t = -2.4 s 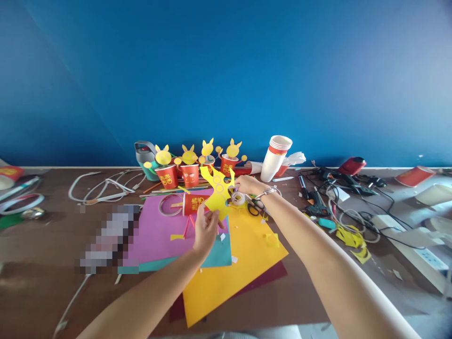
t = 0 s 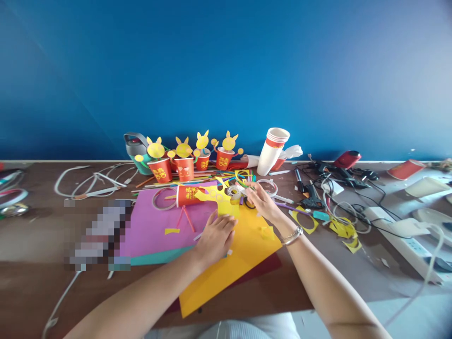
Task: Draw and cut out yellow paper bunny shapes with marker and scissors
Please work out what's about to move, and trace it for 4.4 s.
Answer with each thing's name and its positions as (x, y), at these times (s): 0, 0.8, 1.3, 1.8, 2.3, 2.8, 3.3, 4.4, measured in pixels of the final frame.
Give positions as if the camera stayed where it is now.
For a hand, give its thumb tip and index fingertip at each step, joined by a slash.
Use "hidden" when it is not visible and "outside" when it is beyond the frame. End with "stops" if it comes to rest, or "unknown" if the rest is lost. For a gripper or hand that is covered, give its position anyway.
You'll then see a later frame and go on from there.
white marker pen: (244, 190) (243, 206) (257, 210) stops
right hand: (245, 194)/(243, 189) (249, 194)/(238, 200) (244, 209)/(249, 214) (244, 203)/(245, 207) (243, 208)/(250, 214) stops

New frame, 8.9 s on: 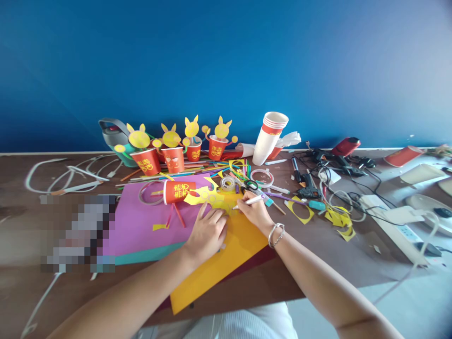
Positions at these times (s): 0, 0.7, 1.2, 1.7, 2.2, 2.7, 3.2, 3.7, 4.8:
yellow paper scrap with cut edges: (220, 201) (220, 201) (221, 200) (221, 200) (221, 200) (221, 201) (221, 201) (221, 201) (225, 210)
white marker pen: (249, 202) (250, 203) (251, 202) (250, 203) (250, 203) (250, 202) (250, 203) (250, 203) (241, 215)
left hand: (225, 223)/(232, 220) (225, 223)/(232, 220) (225, 224)/(232, 220) (225, 224)/(232, 221) (225, 223)/(232, 221) (225, 224)/(232, 221) (225, 223)/(233, 220) (225, 223)/(232, 220) (215, 217)/(219, 209)
right hand: (238, 201)/(244, 206) (240, 204)/(246, 206) (240, 204)/(245, 207) (239, 205)/(245, 208) (239, 204)/(245, 207) (239, 202)/(245, 206) (238, 201)/(244, 205) (239, 202)/(245, 206) (232, 221)/(226, 202)

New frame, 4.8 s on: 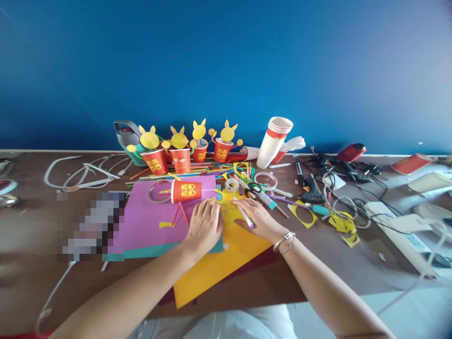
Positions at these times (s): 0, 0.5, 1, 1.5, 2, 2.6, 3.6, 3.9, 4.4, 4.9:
yellow paper scrap with cut edges: (230, 211) (234, 217) (238, 216) (240, 213) (232, 199) (228, 194) stops
white marker pen: (245, 216) (247, 212) (259, 198) (261, 192) (257, 210) (255, 208) stops
left hand: (219, 217)/(223, 209) (220, 228)/(225, 222) (224, 230)/(229, 222) (226, 228)/(236, 223) (223, 225)/(235, 215) (225, 227)/(236, 217) (223, 226)/(233, 222) stops
right hand: (236, 221)/(230, 203) (242, 219)/(235, 199) (249, 207)/(246, 189) (257, 198)/(253, 176) (244, 207)/(242, 199) (247, 200)/(245, 208) (243, 209)/(249, 213) (243, 208)/(249, 213) (241, 205)/(247, 211) (241, 203)/(247, 208)

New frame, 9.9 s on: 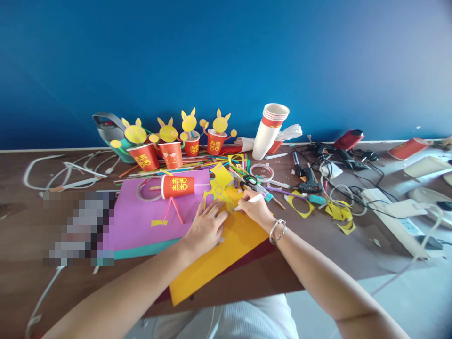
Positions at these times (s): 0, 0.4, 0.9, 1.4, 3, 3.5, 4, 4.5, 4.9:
yellow paper scrap with cut edges: (225, 189) (225, 189) (225, 190) (224, 189) (214, 188) stops
white marker pen: (251, 201) (251, 200) (251, 200) (250, 201) (234, 190) (233, 214) (235, 200) (241, 172) hidden
left hand: (218, 222)/(228, 217) (218, 222)/(228, 217) (218, 221)/(228, 217) (217, 221)/(228, 217) (213, 206)/(220, 203) (213, 200)/(213, 193) (212, 198)/(214, 200) (202, 197)/(208, 199) (201, 197)/(202, 199)
right hand: (241, 203)/(246, 205) (242, 201)/(245, 203) (241, 201)/(245, 204) (240, 201)/(245, 204) (234, 190)/(230, 180) (222, 210)/(213, 197) (228, 198)/(228, 199) (227, 178)/(232, 173) (229, 172)/(230, 163)

